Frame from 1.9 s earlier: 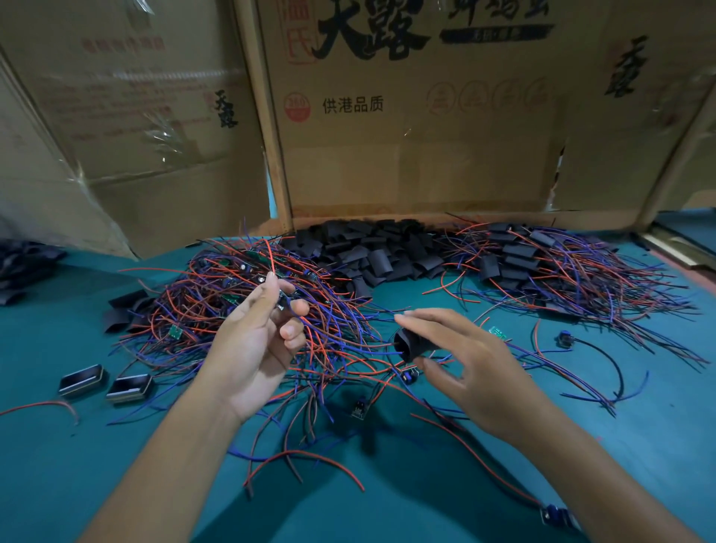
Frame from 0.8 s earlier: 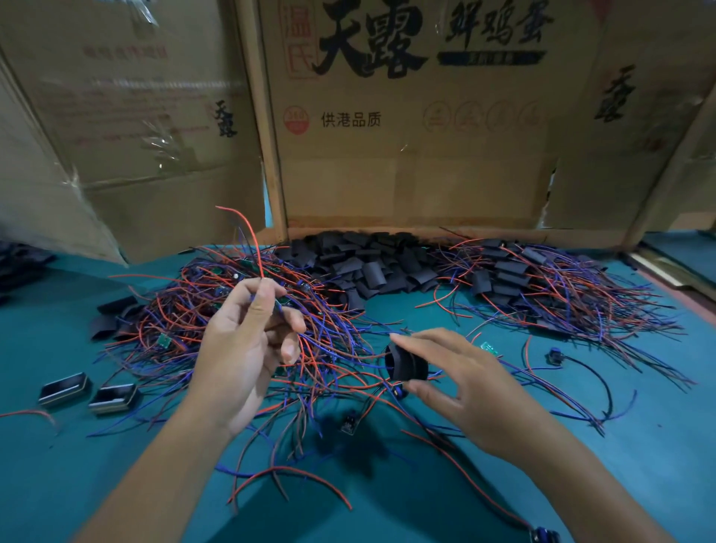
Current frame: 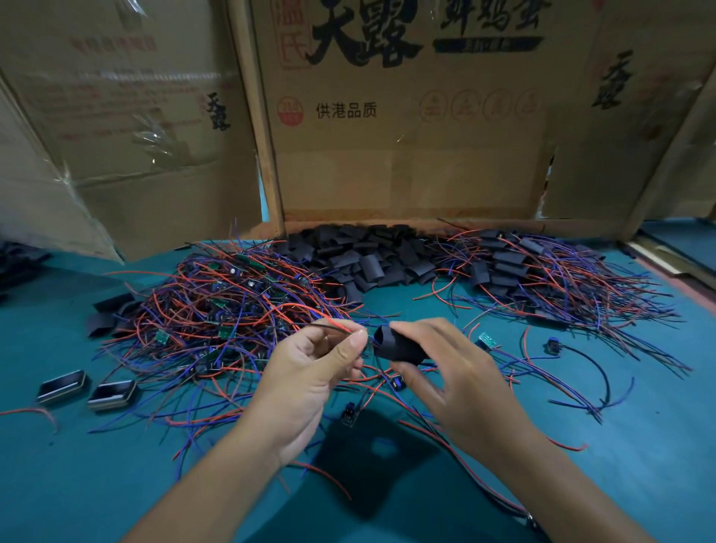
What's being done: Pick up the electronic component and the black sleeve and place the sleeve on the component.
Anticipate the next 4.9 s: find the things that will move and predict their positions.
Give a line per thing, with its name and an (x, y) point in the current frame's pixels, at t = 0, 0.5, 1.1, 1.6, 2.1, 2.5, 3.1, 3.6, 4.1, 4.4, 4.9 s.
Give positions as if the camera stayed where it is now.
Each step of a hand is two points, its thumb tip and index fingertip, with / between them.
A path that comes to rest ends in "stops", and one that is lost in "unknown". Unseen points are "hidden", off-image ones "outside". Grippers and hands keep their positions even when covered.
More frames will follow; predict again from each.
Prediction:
small circuit board with wires: (365, 344) (369, 345) (374, 355) (396, 345) hidden hidden hidden hidden hidden hidden hidden
black sleeve: (398, 345) (394, 348) (389, 361) (405, 348) (475, 274) (517, 231) stops
black sleeve: hidden hidden hidden hidden hidden hidden (384, 265) (376, 264) (388, 350) (390, 344) (403, 339)
left hand: (361, 341)/(364, 334) (362, 335)/(365, 342) (372, 360)/(364, 359) (358, 341)/(358, 352) (287, 312)/(280, 331) (277, 312)/(273, 331) (255, 311)/(252, 326) (237, 302)/(237, 313) (396, 379)/(384, 317) (331, 320)/(326, 290) (254, 288)/(252, 285)
right hand: (398, 365)/(392, 328) (395, 369)/(390, 332) (386, 379)/(377, 334) (403, 361)/(397, 347) (502, 213)/(515, 205) (362, 266)/(382, 263) (369, 278)/(385, 268) (387, 258)/(383, 267) (390, 333)/(362, 344) (390, 334)/(366, 341) (399, 329)/(381, 337)

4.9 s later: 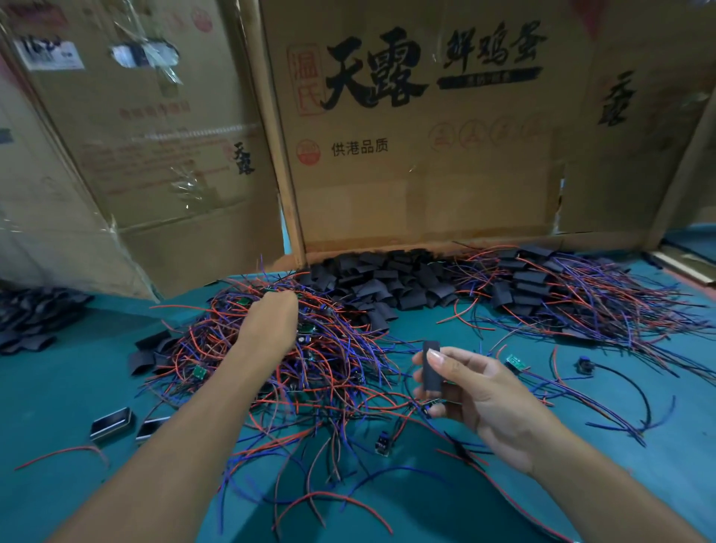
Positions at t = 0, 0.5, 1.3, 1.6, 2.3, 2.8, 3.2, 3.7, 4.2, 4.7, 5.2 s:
small circuit board with wires: hidden (294, 307) (311, 320) (295, 314) (306, 319) (294, 316) (299, 319) (297, 319) (300, 321) (380, 342) (408, 354)
black sleeve: (432, 367) (439, 365) (432, 358) (440, 371) (434, 372) (412, 404) (407, 401) (417, 392) (406, 401) (427, 374) (437, 366)
left hand: (283, 320)/(281, 318) (307, 303)/(289, 315) (306, 308)/(323, 315) (284, 304)/(306, 308) (298, 306)/(319, 311) (285, 304)/(309, 305) (292, 304)/(312, 309) (287, 304)/(309, 308) (288, 305)/(310, 308) (380, 343)/(392, 319) (413, 366)/(411, 351)
right hand: (428, 358)/(410, 365) (436, 353)/(417, 360) (421, 385)/(423, 357) (424, 395)/(425, 361) (432, 382)/(420, 351) (408, 426)/(396, 389) (396, 425)/(393, 385) (410, 416)/(399, 376) (390, 430)/(390, 384) (407, 388)/(420, 360) (417, 383)/(424, 350)

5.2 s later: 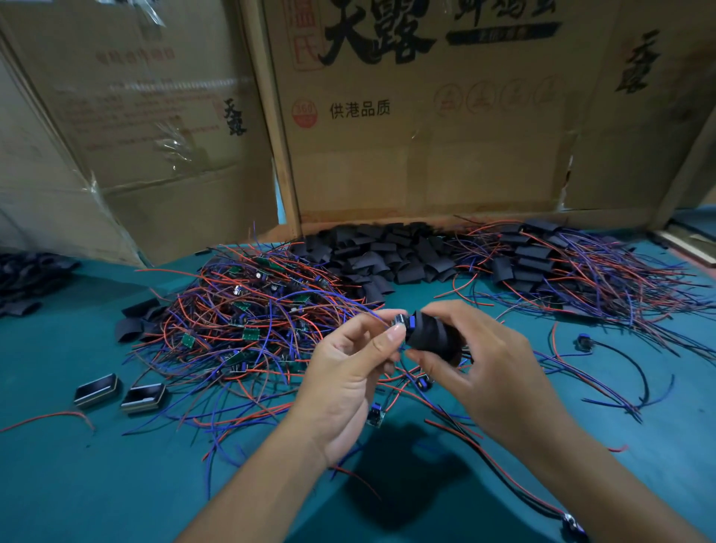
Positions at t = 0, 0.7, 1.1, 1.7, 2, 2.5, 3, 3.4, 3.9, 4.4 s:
small circuit board with wires: (405, 324) (408, 331) (413, 339) (422, 345) (454, 293) hidden hidden hidden hidden hidden
black sleeve: (434, 337) (430, 337) (427, 344) (432, 351) (462, 295) (523, 217) stops
small circuit board with wires: hidden hidden hidden hidden hidden hidden hidden hidden (299, 284) (300, 247)
black sleeve: hidden hidden hidden hidden hidden (428, 246) (381, 278) (422, 352) (438, 322) (435, 328)
left hand: (409, 336)/(407, 321) (403, 341)/(401, 331) (404, 339)/(394, 333) (401, 331)/(414, 350) (375, 317)/(374, 334) (316, 315)/(308, 336) (381, 334)/(347, 281) (426, 384)/(418, 319) (300, 294)/(298, 280) (300, 261)/(294, 244)
right hand: (413, 354)/(421, 320) (414, 357)/(415, 322) (410, 365)/(410, 327) (414, 354)/(405, 342) (450, 306)/(447, 300) (428, 255)/(434, 244) (386, 270)/(411, 287) (422, 353)/(404, 358) (444, 318)/(422, 326) (442, 321)/(418, 329)

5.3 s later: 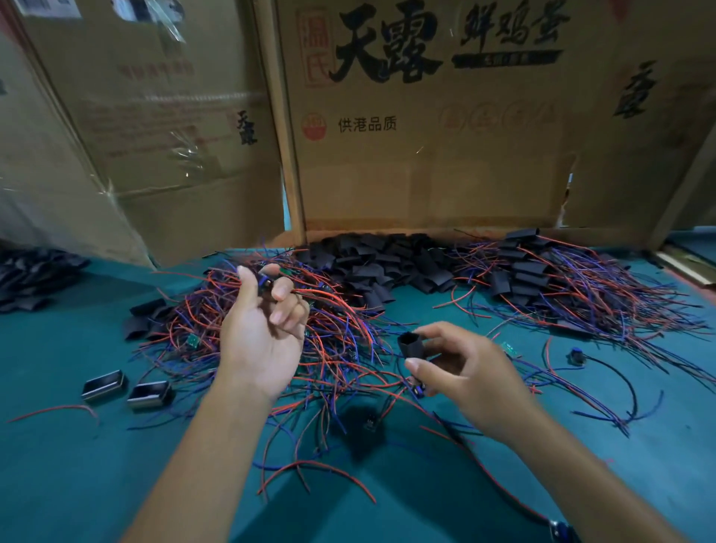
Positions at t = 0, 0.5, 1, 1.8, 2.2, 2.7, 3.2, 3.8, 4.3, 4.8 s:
small circuit board with wires: (265, 284) (263, 288) (269, 289) (295, 294) (381, 321) (399, 331) (401, 337) (399, 336) (407, 346) (411, 358)
black sleeve: (412, 348) (400, 364) (404, 362) (413, 353) (428, 343) (425, 345) (425, 345) (418, 349) (416, 350) (415, 363)
left hand: (247, 265)/(275, 271) (243, 269)/(274, 277) (249, 270)/(280, 280) (277, 274)/(312, 287) (368, 309)/(401, 312) (393, 321)/(390, 330) (399, 331)/(390, 336) (392, 329)/(375, 345) (401, 346)/(384, 350) (406, 357)/(384, 361)
right hand: (406, 364)/(408, 345) (386, 376)/(398, 354) (384, 370)/(406, 354) (397, 363)/(412, 345) (414, 354)/(420, 330) (416, 352)/(418, 324) (420, 358)/(418, 325) (412, 361)/(414, 330) (411, 364)/(408, 331) (411, 372)/(405, 342)

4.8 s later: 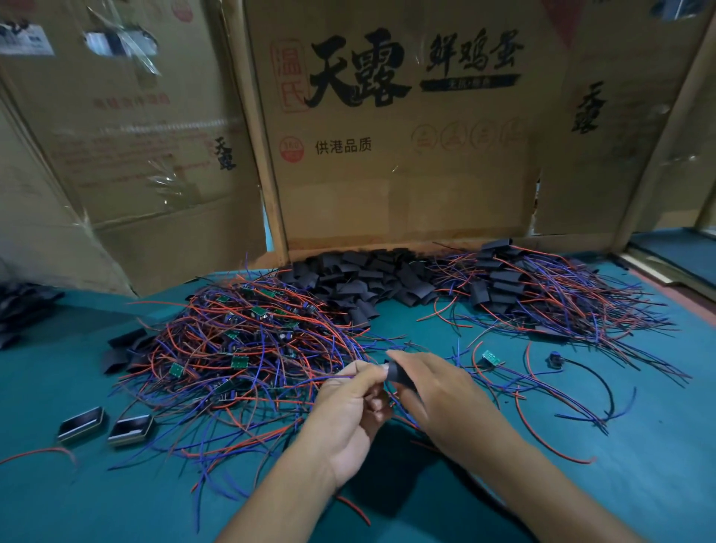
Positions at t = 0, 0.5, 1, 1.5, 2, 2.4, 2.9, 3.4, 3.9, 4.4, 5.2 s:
small circuit board with wires: (397, 373) (504, 223) hidden hidden hidden hidden hidden hidden hidden hidden hidden
black sleeve: (402, 377) (506, 224) (512, 265) stops
small circuit board with wires: hidden hidden hidden hidden hidden (260, 314) (281, 260) (290, 312) (287, 312) (278, 304) (274, 300)
black sleeve: hidden hidden (411, 277) (396, 357) (412, 357) (426, 351) (435, 344) (432, 343) (406, 374) (396, 383) (400, 390)
left hand: (393, 372)/(371, 378) (354, 358)/(348, 370) (315, 352)/(312, 355) (394, 388)/(375, 355) (370, 357)/(372, 345) (263, 315)/(265, 308) (273, 246)/(291, 248) (290, 305)/(306, 302) (282, 304)/(302, 292) (287, 304)/(299, 284) (287, 304)/(294, 277)
right hand: (398, 387)/(391, 357) (502, 230)/(511, 220) (407, 297)/(423, 276) (389, 348)/(391, 362) (404, 354)/(395, 357) (418, 339)/(412, 349) (428, 335)/(422, 346) (419, 360)/(422, 342) (400, 402)/(396, 378) (396, 413)/(386, 382) (400, 412)/(385, 383)

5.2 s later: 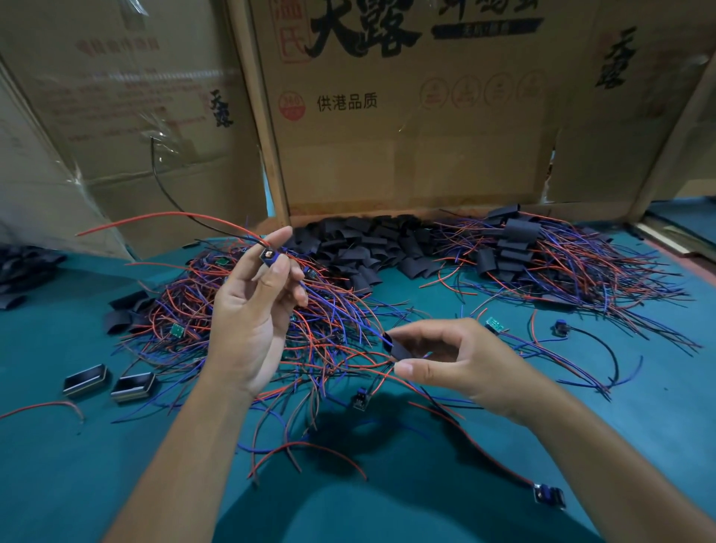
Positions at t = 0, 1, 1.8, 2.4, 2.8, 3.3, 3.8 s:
small circuit board with wires: (270, 256) (285, 259) (371, 306) (379, 319) (389, 326) (405, 327) (409, 325)
black sleeve: (399, 350) (410, 326) (409, 325) (407, 330) (406, 335) (416, 333) (419, 332)
left hand: (283, 260)/(291, 233) (299, 263)/(311, 240) (386, 313)/(394, 297) (373, 304)/(374, 310) (389, 309)/(378, 324) (397, 324)/(395, 328) (389, 311)/(406, 316)
right hand: (398, 371)/(384, 344) (398, 340)/(401, 328) (392, 337)/(396, 307) (395, 349)/(397, 313) (392, 349)/(387, 316) (406, 342)/(392, 317) (406, 340)/(389, 320)

